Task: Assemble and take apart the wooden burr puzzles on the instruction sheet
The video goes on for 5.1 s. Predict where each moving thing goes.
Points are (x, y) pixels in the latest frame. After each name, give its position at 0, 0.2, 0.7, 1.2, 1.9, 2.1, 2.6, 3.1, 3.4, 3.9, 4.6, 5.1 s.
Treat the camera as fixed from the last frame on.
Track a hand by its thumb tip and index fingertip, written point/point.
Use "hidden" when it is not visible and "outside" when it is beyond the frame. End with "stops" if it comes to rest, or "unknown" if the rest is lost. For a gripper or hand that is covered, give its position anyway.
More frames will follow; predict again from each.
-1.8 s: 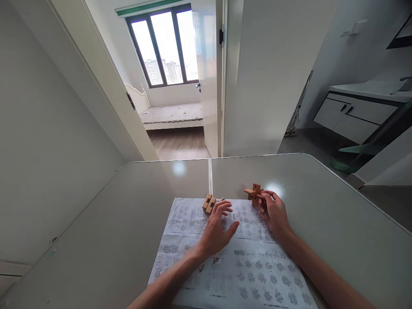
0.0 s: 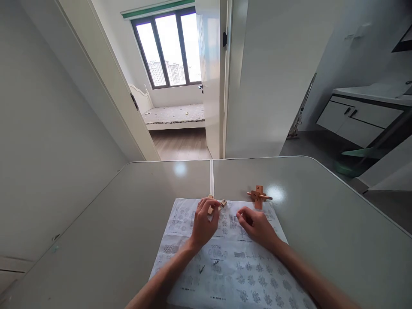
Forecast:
light notched wooden puzzle piece: (210, 197) (208, 200) (210, 203) (213, 204) (213, 207) (214, 207) (214, 208) (214, 209) (214, 209) (212, 209) (208, 208) (206, 202)
light notched wooden puzzle piece: (211, 208) (212, 206) (214, 206) (218, 207) stops
light notched wooden puzzle piece: (222, 204) (222, 204) (222, 208) (225, 208) (225, 208) (225, 208) (225, 208) (225, 208) (225, 208) (225, 208) (225, 209) (232, 217)
left hand: (200, 203)/(203, 204) (186, 196)/(191, 194) (186, 197)/(190, 192) (207, 215)/(197, 189) (207, 217)/(202, 192) (207, 217)/(202, 193) (207, 215)/(203, 193) (208, 216)/(203, 194) (209, 217)/(203, 195) (206, 218)/(197, 199) (205, 209)/(198, 192) (196, 201)/(189, 192)
right hand: (220, 211)/(223, 217) (219, 213)/(220, 219) (219, 212)/(220, 219) (218, 213)/(220, 220) (218, 214)/(219, 220) (218, 214)/(218, 221) (217, 214)/(218, 221) (218, 215)/(218, 221) (217, 215)/(218, 220) (216, 215)/(214, 212) (217, 218)/(211, 209) (214, 223)/(211, 215)

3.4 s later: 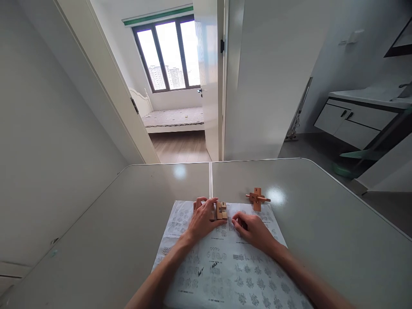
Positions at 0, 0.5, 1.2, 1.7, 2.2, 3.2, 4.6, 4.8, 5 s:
light notched wooden puzzle piece: (212, 211) (210, 211) (206, 210) (204, 205) (208, 206) stops
light notched wooden puzzle piece: (219, 210) (218, 210) (218, 210) (218, 210) (218, 210) (220, 204) (226, 213) stops
light notched wooden puzzle piece: (224, 210) (224, 210) (223, 211) (230, 219) (233, 218) (233, 214) (230, 214) stops
left hand: (208, 220)/(202, 197) (205, 221)/(196, 202) (204, 212)/(197, 195) (195, 204)/(189, 194) (197, 204)/(192, 192) (198, 200)/(205, 196) (214, 218)/(213, 200) (215, 220)/(214, 201) (214, 216)/(214, 204)
right hand: (216, 217)/(217, 222) (215, 218)/(213, 215) (216, 221)/(210, 212) (213, 226)/(210, 217) (216, 222)/(211, 217) (218, 211)/(220, 207) (216, 212)/(217, 206) (216, 212)/(215, 207) (216, 212)/(214, 209)

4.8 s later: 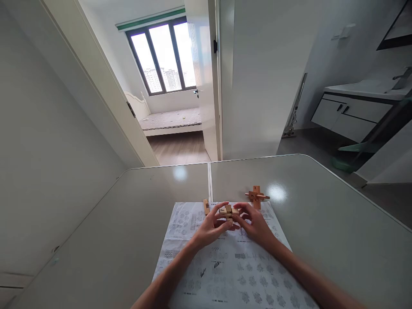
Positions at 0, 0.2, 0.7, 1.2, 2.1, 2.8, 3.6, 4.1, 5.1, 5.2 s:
light notched wooden puzzle piece: (206, 207) (206, 207) (206, 207) (206, 207) (206, 207) (206, 207) (206, 207) (206, 207) (222, 226) (229, 221)
light notched wooden puzzle piece: (226, 213) (226, 214) (229, 219) (230, 222) (230, 221) (230, 220) (228, 215) (201, 195) (217, 204) (217, 204)
light notched wooden puzzle piece: (230, 214) (231, 215) (232, 227) (232, 229) (231, 230) (231, 228) (230, 221) (199, 199) (219, 210) (219, 209)
left hand: (215, 219)/(214, 200) (214, 215)/(214, 203) (210, 211)/(214, 212) (213, 214)/(215, 215) (212, 213)/(214, 215) (210, 211)/(212, 215) (221, 228)/(216, 209) (185, 196)/(187, 190) (208, 214)/(202, 194) (210, 215)/(202, 194)
right hand: (216, 211)/(215, 206) (216, 211)/(214, 208) (217, 212)/(212, 214) (217, 214)/(213, 215) (216, 215)/(213, 216) (216, 213)/(213, 217) (219, 206)/(214, 214) (218, 209)/(213, 214) (212, 219)/(209, 216) (211, 218)/(210, 216)

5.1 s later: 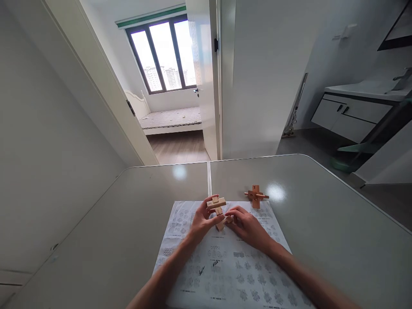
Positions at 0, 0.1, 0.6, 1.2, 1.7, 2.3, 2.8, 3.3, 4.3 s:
light notched wooden puzzle piece: (221, 225) (227, 220) (232, 213) (236, 217) (234, 219) (234, 218) (233, 219) (233, 220) (228, 214)
light notched wooden puzzle piece: (216, 203) (216, 204) (222, 209) (226, 213) (227, 216) (227, 217) (226, 218) (226, 216) (226, 214)
light notched wooden puzzle piece: (218, 209) (218, 209) (225, 215) (229, 220) (231, 222) (230, 223) (230, 220) stops
left hand: (207, 213)/(201, 194) (209, 214)/(201, 193) (211, 217)/(207, 198) (214, 224)/(213, 202) (216, 226)/(215, 205) (214, 225)/(215, 205) (212, 222)/(213, 205) (213, 223)/(211, 206) (216, 226)/(213, 206)
right hand: (211, 218)/(208, 215) (210, 217)/(208, 215) (218, 205)/(219, 210) (217, 211)/(213, 213) (219, 214)/(213, 218) (216, 216)/(217, 225) (208, 221)/(216, 224) (210, 219)/(219, 225) (215, 210)/(212, 213)

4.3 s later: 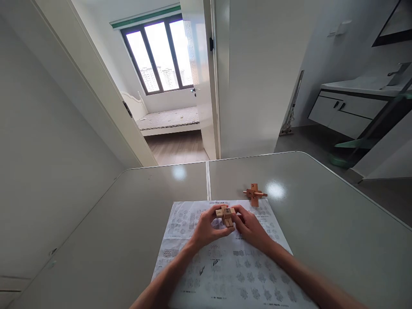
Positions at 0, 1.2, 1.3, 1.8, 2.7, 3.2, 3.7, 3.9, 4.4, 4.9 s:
light notched wooden puzzle piece: (227, 213) (230, 206) (234, 202) (239, 198) stops
light notched wooden puzzle piece: (225, 213) (230, 206) (234, 202) (239, 198) stops
light notched wooden puzzle piece: (227, 219) (229, 208) (233, 202) (239, 199) stops
left hand: (216, 225)/(212, 205) (212, 217)/(206, 196) (209, 212)/(206, 197) (210, 211)/(210, 205) (212, 213)/(213, 217) stops
right hand: (214, 209)/(211, 213) (219, 201)/(219, 218) (220, 201)/(215, 210) (222, 198)/(219, 204) (216, 207)/(216, 213) stops

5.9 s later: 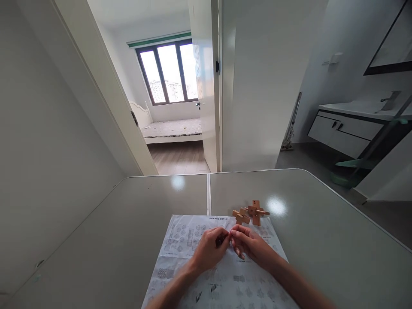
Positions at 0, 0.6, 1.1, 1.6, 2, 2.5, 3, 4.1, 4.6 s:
right hand: (215, 228)/(215, 235) (214, 226)/(214, 234) (213, 226)/(214, 233) (214, 227)/(214, 232) (216, 223)/(218, 228) (216, 223)/(218, 227) (220, 221)/(226, 231) (246, 203)/(237, 210) (243, 206)/(237, 209)

